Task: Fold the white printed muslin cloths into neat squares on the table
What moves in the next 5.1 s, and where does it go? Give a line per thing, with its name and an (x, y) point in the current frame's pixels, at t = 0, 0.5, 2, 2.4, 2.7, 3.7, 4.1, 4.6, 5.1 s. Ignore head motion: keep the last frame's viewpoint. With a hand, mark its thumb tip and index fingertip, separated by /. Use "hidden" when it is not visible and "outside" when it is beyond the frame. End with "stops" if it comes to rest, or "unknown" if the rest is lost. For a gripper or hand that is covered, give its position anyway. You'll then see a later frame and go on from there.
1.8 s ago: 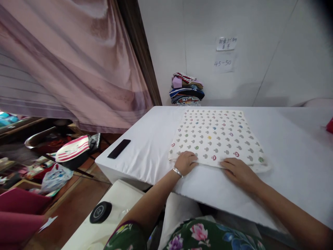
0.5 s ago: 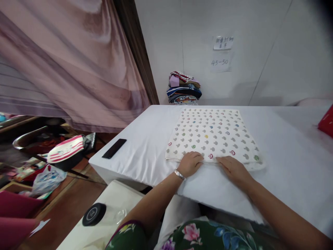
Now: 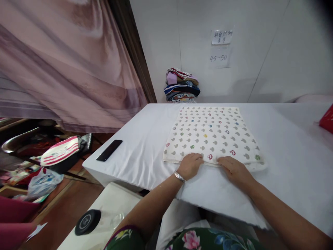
left hand: (200, 163)/(204, 164) (203, 164)/(204, 165) (206, 162)/(207, 162) (207, 160)/(207, 161) stops
right hand: (226, 165)/(217, 163) (221, 168)/(215, 165) (230, 166)/(223, 162) (256, 166)/(245, 162) (257, 166)/(248, 162) (258, 169)/(246, 165) (259, 162)/(249, 159) (258, 167)/(249, 166) (264, 169)/(250, 166)

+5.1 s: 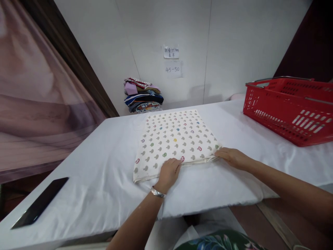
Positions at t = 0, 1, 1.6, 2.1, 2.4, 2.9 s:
right hand: (223, 156)/(214, 157) (217, 146)/(213, 148) (224, 156)/(215, 157) (222, 154)/(216, 155) (221, 154)/(218, 157) (224, 157)/(219, 159)

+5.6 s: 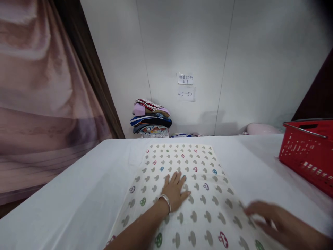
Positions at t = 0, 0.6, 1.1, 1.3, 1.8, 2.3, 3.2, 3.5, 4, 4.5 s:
white mushroom-print muslin cloth: (182, 191) (184, 185) (184, 187) (186, 188) (185, 185) (189, 185) stops

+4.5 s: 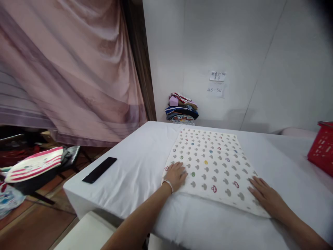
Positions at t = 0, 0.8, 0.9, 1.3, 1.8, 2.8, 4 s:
left hand: (186, 175)/(186, 169) (164, 192)/(167, 186) (164, 193)/(167, 186) (163, 190)/(166, 187) (160, 188)/(163, 185) (159, 187)/(160, 184) (160, 185)/(160, 187)
right hand: (251, 189)/(248, 179) (233, 214)/(226, 202) (230, 212)/(224, 200) (228, 209)/(223, 199) (229, 210)/(223, 200) (228, 206)/(220, 199) (268, 216)/(256, 201)

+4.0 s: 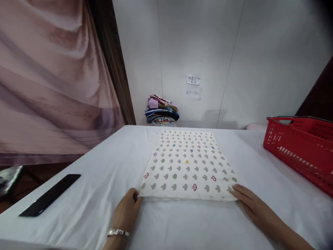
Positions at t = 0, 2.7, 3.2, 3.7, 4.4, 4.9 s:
white mushroom-print muslin cloth: (189, 159) (205, 163) (203, 150) (201, 141) (196, 155) (196, 152)
left hand: (138, 197)/(138, 199) (127, 104)/(131, 105) unknown

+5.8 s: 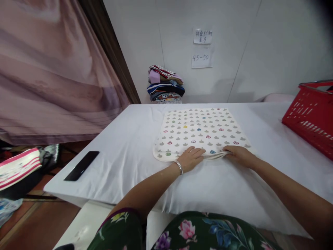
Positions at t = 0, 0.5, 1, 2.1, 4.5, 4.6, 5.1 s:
white mushroom-print muslin cloth: (200, 131) (201, 133) (201, 133) (199, 134) (205, 142) (205, 139) (202, 140)
left hand: (199, 159)/(201, 160) (201, 164)/(203, 165) (201, 163)/(202, 161) (200, 161)/(204, 159) (168, 123)/(168, 125) (168, 120)/(168, 122) (169, 123)/(168, 125)
right hand: (227, 154)/(223, 154) (224, 161)/(217, 158) (220, 160)/(212, 156) (252, 162)/(242, 156) (235, 125)/(234, 126) (235, 121)/(235, 121) (229, 122)/(229, 122)

